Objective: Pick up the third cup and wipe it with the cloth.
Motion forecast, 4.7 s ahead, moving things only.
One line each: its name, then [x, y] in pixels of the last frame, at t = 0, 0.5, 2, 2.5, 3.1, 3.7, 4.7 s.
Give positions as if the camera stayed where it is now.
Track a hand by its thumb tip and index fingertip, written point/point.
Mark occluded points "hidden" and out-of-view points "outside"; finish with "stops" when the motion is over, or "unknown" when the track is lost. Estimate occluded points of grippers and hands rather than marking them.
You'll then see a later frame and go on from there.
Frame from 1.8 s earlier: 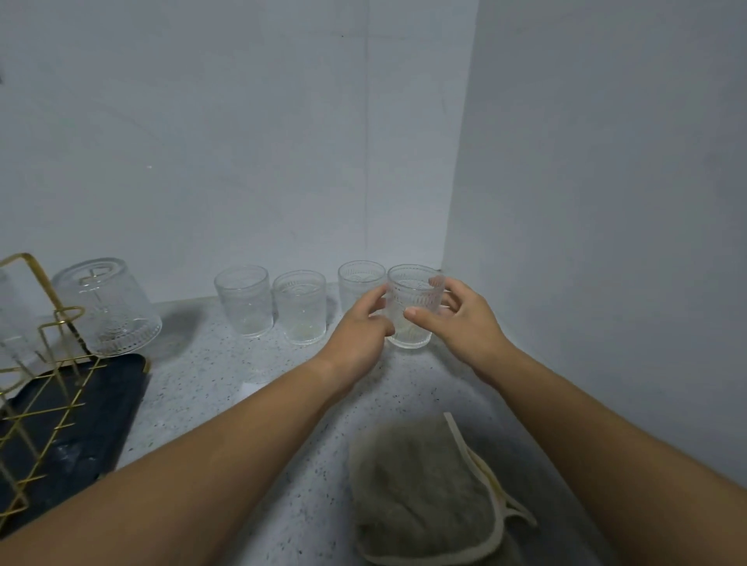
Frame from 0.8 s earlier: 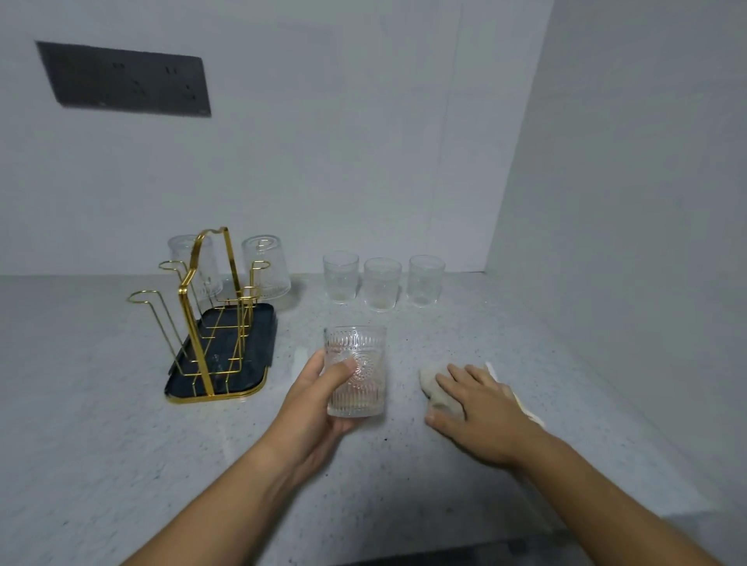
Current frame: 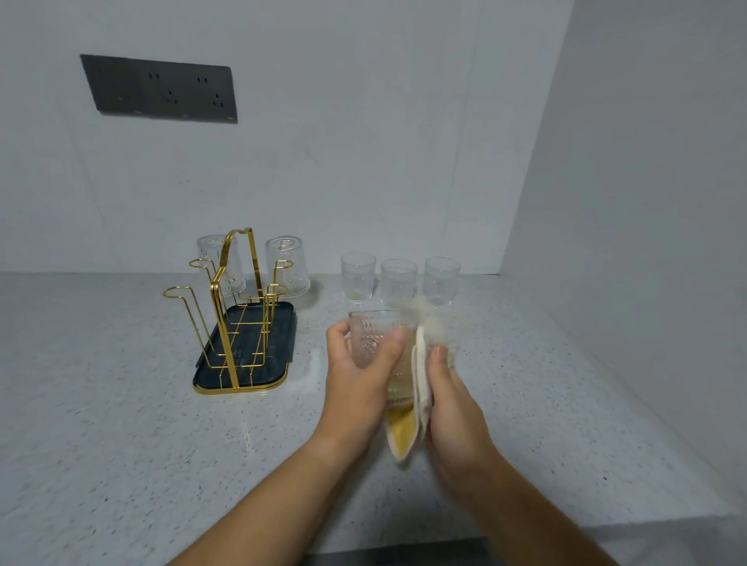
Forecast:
clear ribbed glass cup: [383, 356] [369, 338] [378, 339] [381, 336] [381, 331] [393, 347] [388, 346]
grey and yellow cloth: [417, 383] [396, 389] [402, 366] [405, 361] [394, 374] [417, 372] [411, 363]
left hand: [406, 335]/[377, 323] [378, 308]/[363, 315] [369, 307]/[408, 320] [385, 305]/[412, 317] [385, 301]/[389, 310] [378, 310]/[382, 332] [357, 290]/[387, 308]
right hand: [432, 349]/[397, 347] [417, 364]/[389, 335] [410, 355]/[416, 303] [411, 353]/[415, 301] [396, 378]/[405, 322] [421, 352]/[430, 301] [413, 367]/[425, 308]

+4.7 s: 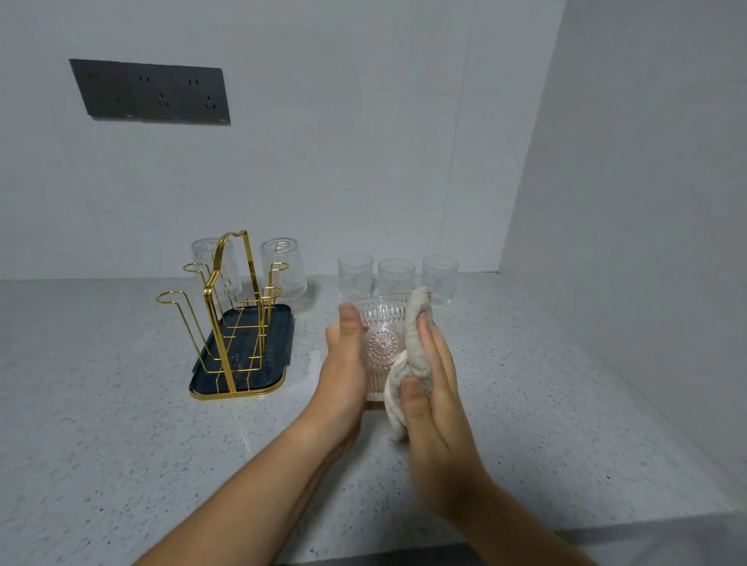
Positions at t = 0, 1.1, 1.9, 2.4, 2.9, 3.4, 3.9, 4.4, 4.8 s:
clear ribbed glass cup: [384, 348] [373, 328] [371, 332] [387, 339] [382, 344] [379, 355] [389, 371] [398, 367] [383, 379]
grey and yellow cloth: [409, 364] [397, 368] [397, 372] [420, 373] [428, 385] [423, 348] [409, 375] [421, 378] [395, 387]
left hand: [350, 291]/[383, 309] [393, 304]/[388, 310] [394, 314]/[402, 315] [402, 347]/[387, 329] [401, 354]/[388, 331] [375, 337]/[384, 333] [388, 344]/[397, 344] [403, 340]/[382, 336] [372, 334]/[393, 362]
right hand: [408, 369]/[420, 308] [400, 366]/[406, 312] [400, 361]/[403, 310] [432, 351]/[419, 308] [446, 339]/[423, 321] [426, 343]/[411, 318] [389, 463]/[357, 379] [401, 407]/[370, 376] [368, 465]/[349, 414]

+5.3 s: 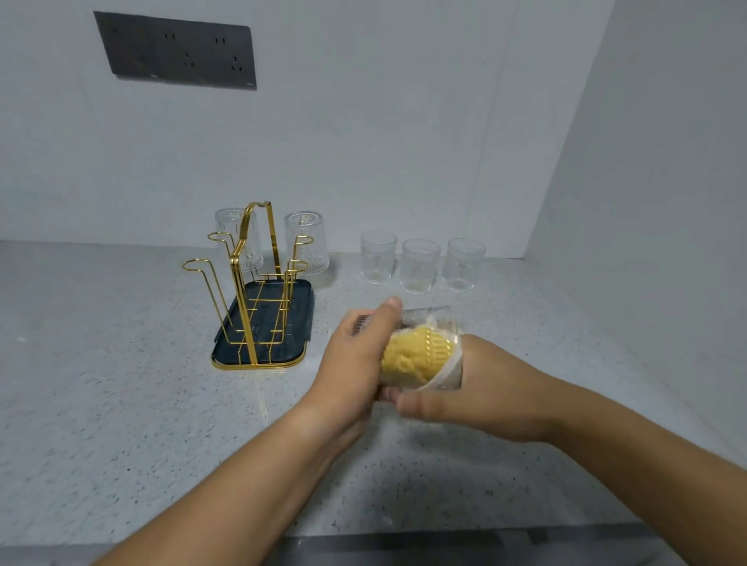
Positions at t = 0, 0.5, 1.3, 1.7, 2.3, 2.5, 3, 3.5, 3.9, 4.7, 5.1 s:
clear ribbed glass cup: [406, 347] [421, 359] [420, 375] [422, 364] [418, 373] [415, 372] [398, 357] [394, 355] [401, 354] [400, 350] [401, 345]
grey and yellow cloth: [423, 355] [449, 372] [432, 388] [452, 381] [442, 389] [424, 389] [456, 364] [442, 374] [446, 365] [435, 383] [440, 364]
left hand: [404, 298]/[409, 324] [421, 328]/[405, 325] [410, 326]/[416, 358] [423, 334]/[408, 326] [421, 343]/[404, 332] [397, 318]/[399, 349] [372, 315]/[390, 336] [366, 311]/[382, 328] [371, 312]/[384, 330] [372, 308]/[382, 323] [371, 297]/[386, 316]
right hand: [393, 395]/[383, 377] [432, 364]/[398, 375] [393, 461]/[381, 413] [446, 366]/[404, 378] [436, 379]/[394, 382] [383, 466]/[372, 399] [466, 380]/[436, 344] [477, 350]/[425, 359] [441, 358]/[454, 354] [445, 339]/[425, 363] [427, 366]/[418, 352]

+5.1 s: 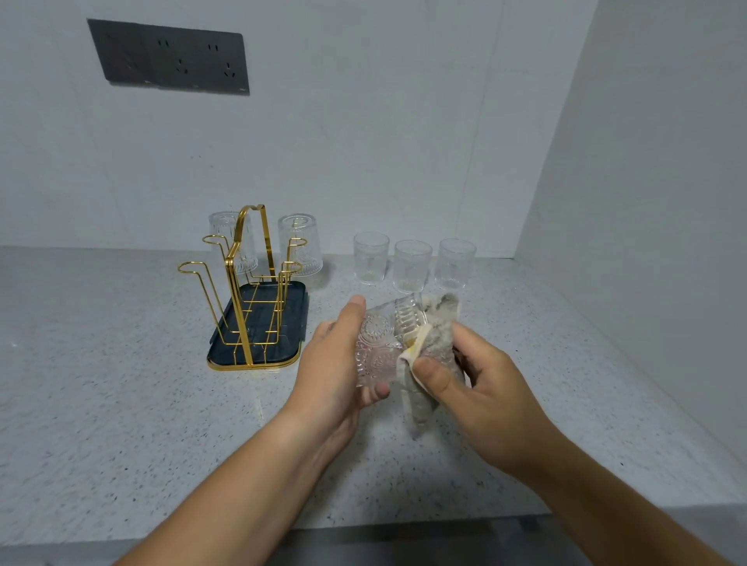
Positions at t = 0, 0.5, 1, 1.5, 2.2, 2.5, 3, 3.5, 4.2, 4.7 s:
clear ribbed glass cup: [392, 342] [396, 340] [397, 340] [394, 346] [395, 347] [398, 351] [404, 347] [398, 370] [359, 316] [362, 315]
grey and yellow cloth: [428, 358] [429, 369] [427, 371] [425, 378] [431, 379] [437, 377] [437, 374] [446, 364] [434, 352] [408, 378]
left hand: [362, 295]/[378, 315] [385, 296]/[384, 317] [395, 305]/[377, 314] [411, 326]/[385, 316] [427, 347]/[381, 314] [399, 303]/[405, 326] [402, 310]/[396, 322] [402, 327]/[436, 367] [385, 296]/[385, 287] [400, 316]/[381, 295]
right hand: [417, 360]/[407, 348] [430, 340]/[410, 341] [436, 324]/[408, 337] [439, 326]/[401, 340] [444, 328]/[409, 344] [419, 389]/[418, 392] [435, 348]/[419, 357] [421, 355]/[422, 368] [472, 315]/[437, 308] [437, 319]/[396, 318]

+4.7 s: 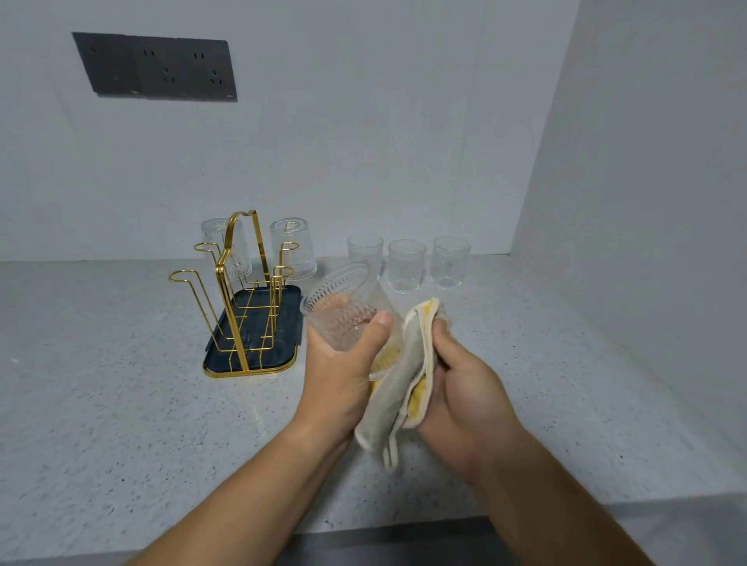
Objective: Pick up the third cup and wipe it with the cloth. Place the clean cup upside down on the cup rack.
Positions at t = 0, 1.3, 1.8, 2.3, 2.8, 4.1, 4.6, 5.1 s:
clear ribbed glass cup: [353, 317] [352, 327] [366, 325] [375, 345] [366, 346] [243, 180] [232, 238] [241, 263]
grey and yellow cloth: [402, 378] [393, 391] [402, 386] [478, 372] [485, 391] stops
left hand: [390, 317]/[371, 296] [390, 320]/[370, 303] [403, 334]/[372, 307] [412, 344]/[385, 317] [390, 336]/[382, 315] [107, 124]/[136, 142] [143, 183]/[188, 194] [149, 211]/[199, 233]
right hand: [429, 318]/[389, 319] [423, 333]/[387, 334] [427, 329]/[382, 333] [474, 327]/[470, 351] [442, 340]/[434, 341] [186, 154]/[223, 145] [172, 230]/[184, 189] [183, 259]/[199, 222]

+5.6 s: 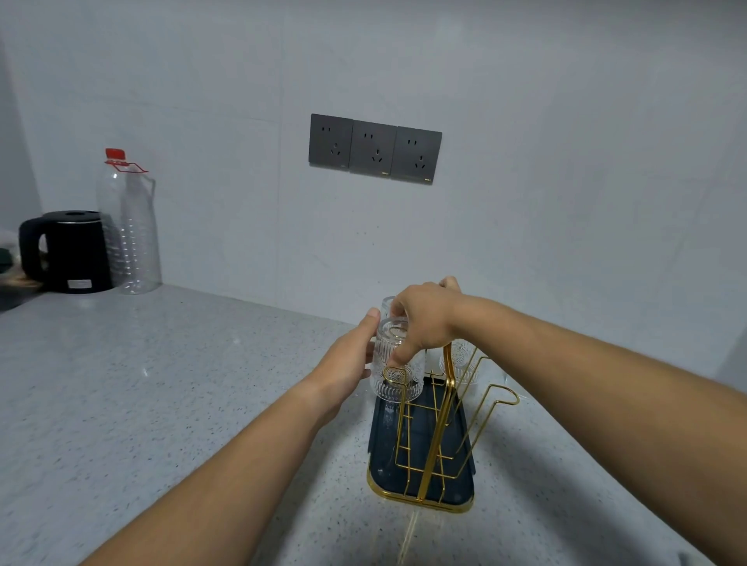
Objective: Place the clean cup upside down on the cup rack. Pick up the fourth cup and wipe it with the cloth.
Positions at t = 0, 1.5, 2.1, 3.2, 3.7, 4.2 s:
clear ribbed glass cup: [398, 359] [368, 350] stops
clear ribbed glass cup: [691, 415] [691, 415] [647, 401] outside outside outside
left hand: [375, 311]/[405, 333] [660, 417]/[657, 430] [659, 391]/[624, 391] outside outside/[691, 545] outside
right hand: [382, 362]/[397, 323] outside [654, 424]/[655, 395] outside outside outside

